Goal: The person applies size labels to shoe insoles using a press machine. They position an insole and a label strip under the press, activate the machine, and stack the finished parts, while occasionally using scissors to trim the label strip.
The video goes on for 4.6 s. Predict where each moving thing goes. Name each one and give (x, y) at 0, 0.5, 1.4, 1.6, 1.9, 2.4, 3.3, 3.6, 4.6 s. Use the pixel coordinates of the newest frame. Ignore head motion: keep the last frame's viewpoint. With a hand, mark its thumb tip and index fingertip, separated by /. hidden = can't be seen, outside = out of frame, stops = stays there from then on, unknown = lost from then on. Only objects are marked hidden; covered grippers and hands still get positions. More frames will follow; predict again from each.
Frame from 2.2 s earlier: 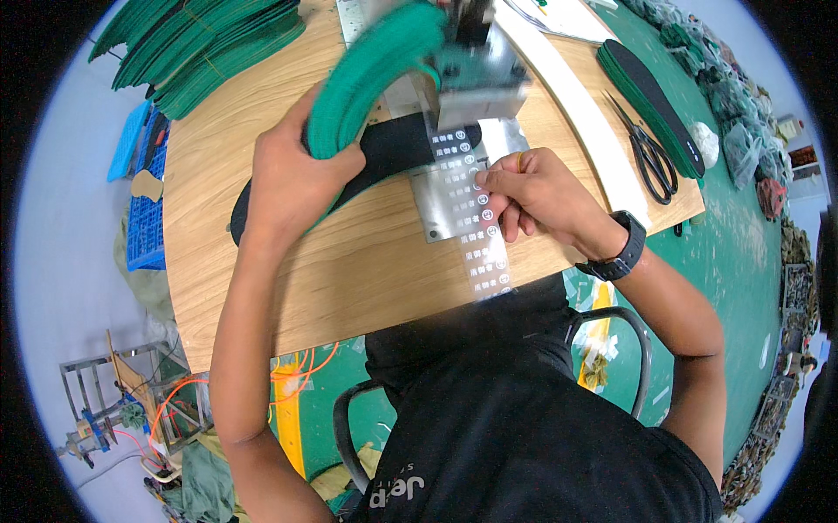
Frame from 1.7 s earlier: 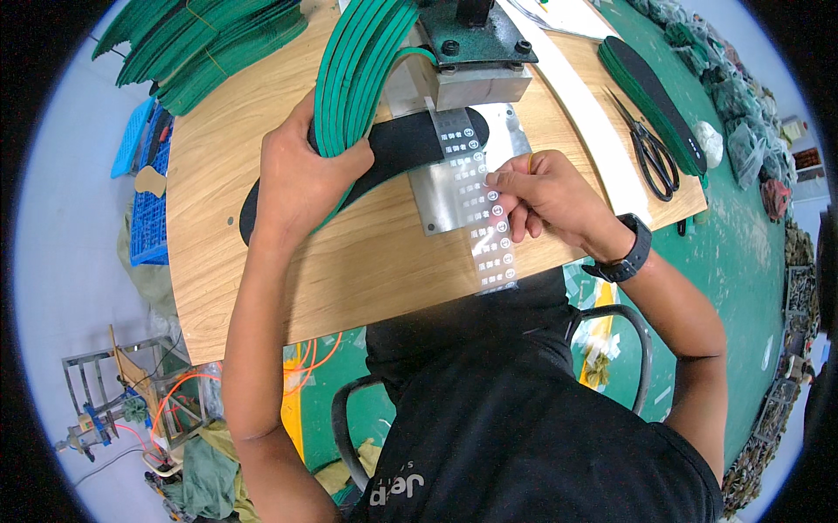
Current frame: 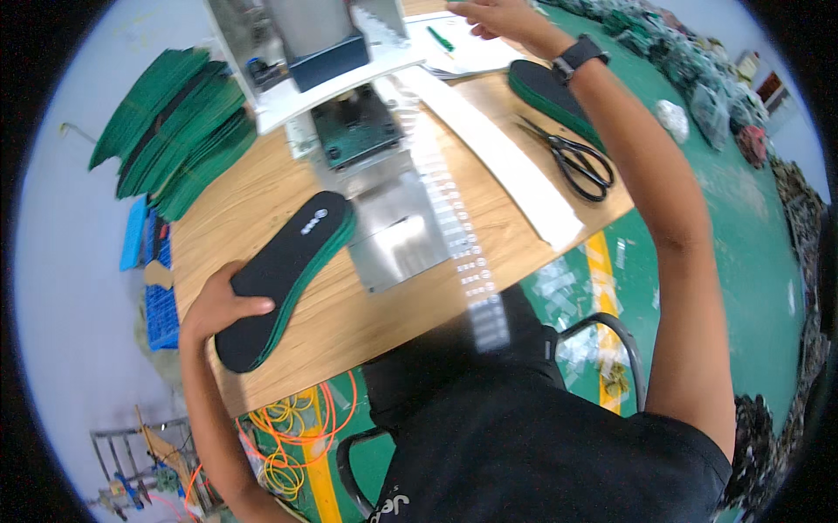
stack of black and green insoles: (288, 277) (240, 272) (258, 366) (217, 396) (253, 305) (238, 314) outside (383, 516) (483, 259)
stack of black and green insoles: (557, 99) (585, 117) (278, 345) (220, 347) (277, 342) (268, 344) (347, 521) (381, 490) (498, 366)
yellow rubber band: hidden hidden hidden hidden (277, 260) (259, 283) (363, 453) (248, 415) (521, 407)
left hand: (271, 306)/(253, 263) (223, 301)/(200, 264) (239, 364)/(218, 351) (232, 397)/(178, 369) (240, 416)/(166, 346) (269, 385)/(207, 327) (375, 440)/(371, 424) (218, 417)/(206, 390) (457, 475)/(454, 476)
right hand: (471, 17)/(488, 31) (584, 119)/(590, 114) (259, 371)/(236, 313) (225, 410)/(200, 324) (312, 338)/(250, 269) (289, 348)/(220, 286) outside/(324, 501) (466, 514)/(399, 490) (498, 378)/(531, 263)

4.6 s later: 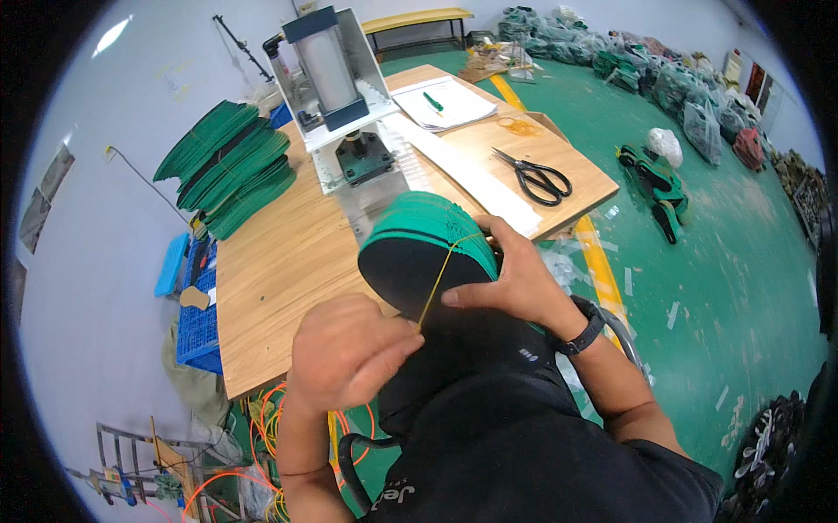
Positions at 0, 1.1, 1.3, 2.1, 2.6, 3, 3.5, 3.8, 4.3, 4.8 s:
stack of black and green insoles: (429, 216) (486, 169) (531, 218) (553, 169) (622, 252) hidden hidden hidden hidden hidden
stack of black and green insoles: (445, 281) (520, 223) (571, 239) (590, 215) (642, 265) hidden hidden hidden hidden hidden
yellow rubber band: (443, 268) (499, 305) (516, 280) (525, 277) (637, 233) hidden hidden hidden hidden hidden
banded stack of tan and green insoles: (238, 177) (238, 177) (238, 177) (238, 177) (238, 177) (238, 177) (241, 171) (241, 175) (227, 253) (260, 296)
stack of plain black and green insoles: hidden hidden hidden hidden hidden (227, 152) (227, 153) (231, 156) (251, 234) (269, 278)
left hand: (408, 342)/(403, 332) (496, 305)/(439, 233) (538, 305)/(506, 247) (546, 273)/(505, 191) (337, 301)/(357, 286) (217, 241)/(212, 224) (232, 182)/(220, 148) (235, 180)/(225, 150) (224, 223)/(217, 233) (269, 294)/(258, 280)
right hand: (451, 299)/(470, 225) (498, 311)/(539, 236) (555, 280)/(532, 243) (569, 267)/(578, 217) (669, 238)/(659, 235) (669, 106)/(680, 101) (615, 201)/(618, 180) (580, 226)/(583, 208) (399, 240)/(390, 207) (278, 318)/(288, 258)

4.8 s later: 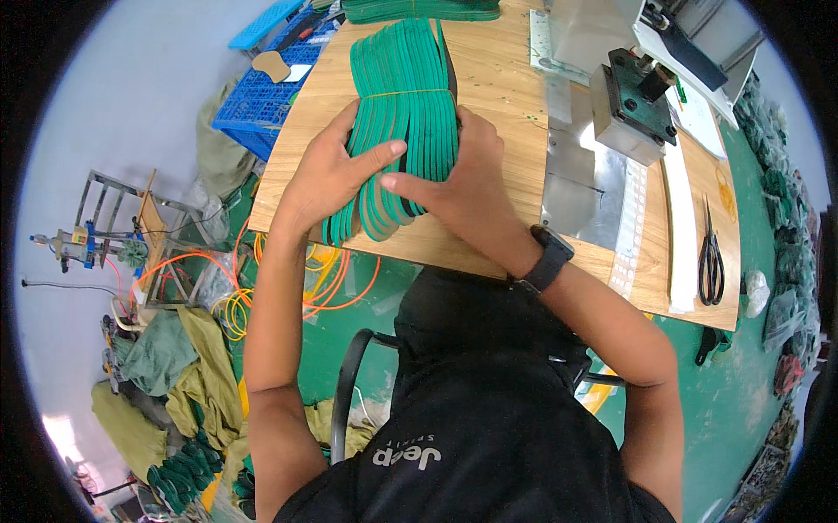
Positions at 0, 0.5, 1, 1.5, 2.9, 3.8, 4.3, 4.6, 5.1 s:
banded stack of tan and green insoles: (380, 128) (376, 135) (363, 87) (411, 53) stops
stack of plain black and green insoles: (429, 128) (441, 117) (437, 97) (550, 198) (515, 209) (547, 214) (544, 214) (545, 215) (537, 214)
left hand: (404, 143)/(391, 105) (390, 148)/(360, 84) (375, 78)/(372, 33) (477, 154)/(533, 88) (414, 229)/(407, 148) (367, 146)/(417, 133) (435, 242)/(425, 143) (436, 243)/(424, 143) (420, 245)/(402, 129)
right hand: (392, 180)/(457, 110) (444, 164)/(473, 105) (452, 177)/(471, 132) (573, 265)/(576, 192) (565, 254)/(591, 186) (641, 229)/(631, 195) (595, 271)/(634, 206) stops

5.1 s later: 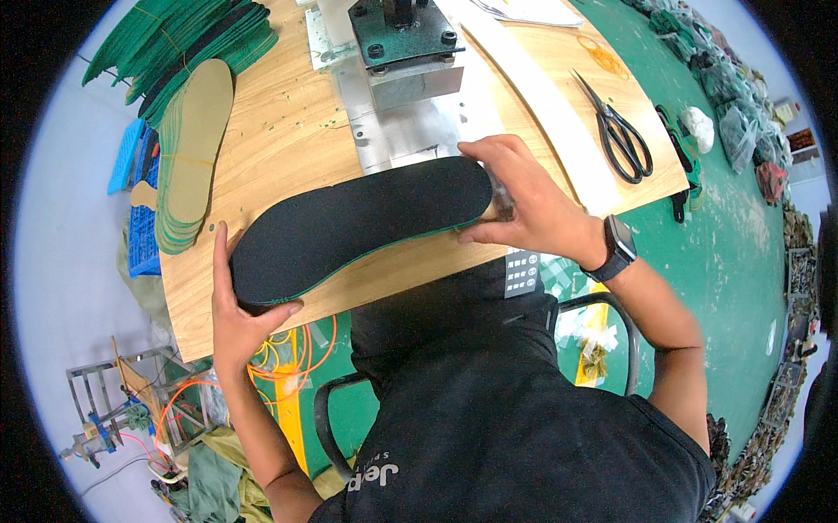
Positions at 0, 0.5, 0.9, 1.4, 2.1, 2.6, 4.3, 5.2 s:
clear printed label strip: (504, 203) (504, 203) (504, 203) (504, 203) (513, 230) (515, 212) (417, 184) (429, 180)
stack of plain black and green insoles: (357, 225) (347, 189) (332, 151) (328, 149) (333, 153) (333, 153) (331, 140) (336, 136)
left hand: (293, 308)/(219, 224) (284, 264)/(217, 182) (274, 220)/(221, 146) (271, 212)/(218, 143) (438, 233)/(459, 205) (466, 221)/(462, 221) (345, 142)/(330, 103) (357, 160)/(341, 100)
right hand: (470, 229)/(461, 149) (456, 189)/(447, 115) (429, 146)/(436, 95) (426, 137)/(434, 84) (515, 233)/(514, 214) (518, 190)/(514, 183) (408, 148)/(401, 170) (424, 127)/(414, 147)

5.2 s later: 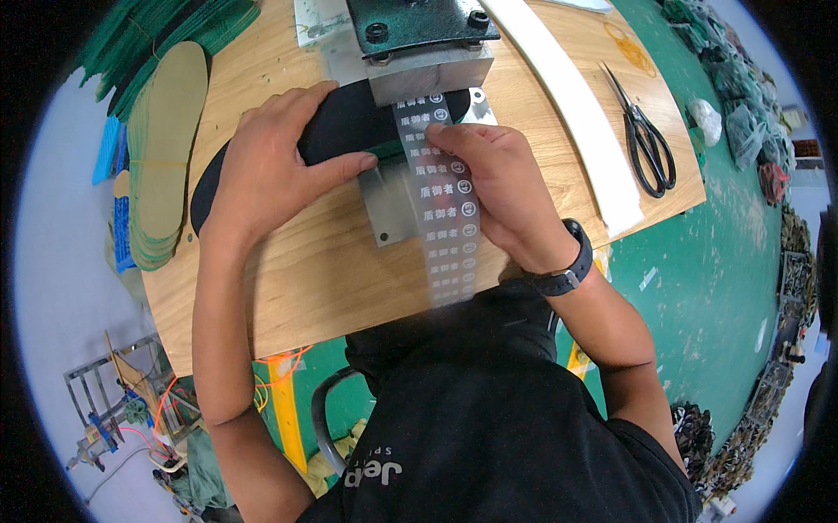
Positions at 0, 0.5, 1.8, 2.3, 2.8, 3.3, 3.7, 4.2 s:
clear printed label strip: (441, 196) (441, 206) (445, 197) (449, 206) (478, 197) (443, 198) (444, 210) (463, 198)
stack of plain black and green insoles: (327, 133) (326, 138) (325, 138) (328, 137) (317, 145) (310, 149) (319, 147) (311, 138)
left hand: (353, 163)/(333, 87) (350, 163)/(338, 83) (280, 143)/(286, 135) (357, 149)/(328, 65) (272, 127)/(276, 101) (285, 101)/(285, 97) (331, 127)/(309, 92) (331, 144)/(311, 106)
right hand: (437, 128)/(423, 152) (434, 129)/(421, 150) (440, 132)/(426, 156) (441, 129)/(429, 160) (475, 147)/(461, 162) (436, 133)/(426, 160) (434, 128)/(423, 160) (463, 151)/(447, 174)

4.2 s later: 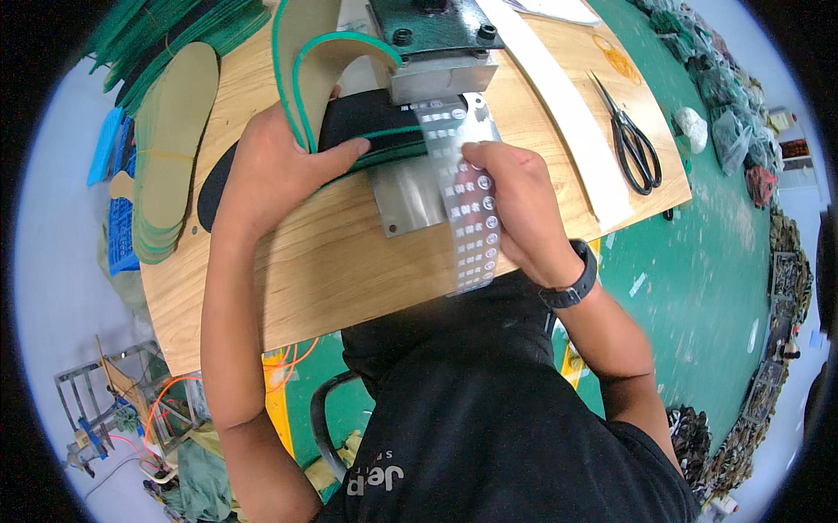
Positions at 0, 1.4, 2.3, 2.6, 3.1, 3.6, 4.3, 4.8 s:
clear printed label strip: (467, 194) (450, 200) (442, 197) (445, 210) (461, 202) (437, 202) (438, 202) (443, 208)
stack of plain black and green insoles: (330, 131) (338, 129) (317, 138) (326, 139) (331, 137) (314, 139) (314, 142) (341, 133)
left hand: (349, 137)/(331, 101) (363, 156)/(343, 99) (291, 110)/(291, 110) (330, 126)/(318, 102) (340, 148)/(326, 115) (282, 114)/(274, 125) (289, 113)/(280, 118) (354, 156)/(337, 78)
right hand: (471, 148)/(456, 168) (455, 139)/(448, 168) (440, 137)/(433, 164) (439, 134)/(430, 165) (468, 148)/(461, 172) (439, 144)/(436, 170) stops

